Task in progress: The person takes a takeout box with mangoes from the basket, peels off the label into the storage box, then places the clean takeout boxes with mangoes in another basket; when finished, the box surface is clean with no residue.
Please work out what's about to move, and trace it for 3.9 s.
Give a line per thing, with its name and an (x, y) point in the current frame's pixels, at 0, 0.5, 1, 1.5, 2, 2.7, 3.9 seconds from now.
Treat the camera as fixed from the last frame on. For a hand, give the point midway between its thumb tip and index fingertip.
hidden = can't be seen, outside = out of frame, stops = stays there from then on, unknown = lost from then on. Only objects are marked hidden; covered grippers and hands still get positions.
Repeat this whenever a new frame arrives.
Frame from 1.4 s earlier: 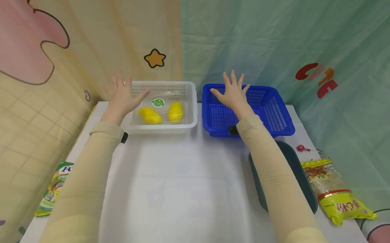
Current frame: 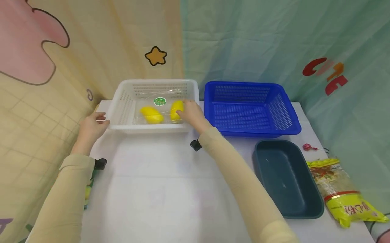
clear plastic takeout box with two mangoes: (162, 107) (163, 106) (160, 106) (160, 98) (198, 147) (204, 163) (204, 164)
round green and white label sticker: (160, 101) (160, 101) (156, 102) (160, 90) (196, 138) (204, 156) (204, 157)
left hand: (103, 116) (104, 118) (105, 118) (104, 118) (105, 118) (105, 117) (176, 157)
right hand: (178, 106) (179, 107) (180, 108) (192, 99) (234, 148) (235, 170) (235, 171)

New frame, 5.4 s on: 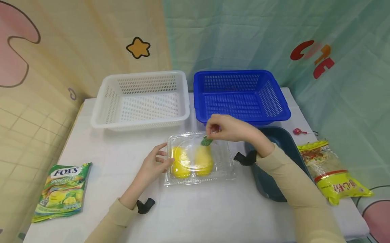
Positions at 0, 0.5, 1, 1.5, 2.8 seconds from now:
round green and white label sticker: (206, 141) (260, 147) (258, 150) stops
right hand: (210, 137) (263, 145) (266, 142) (290, 107) unknown

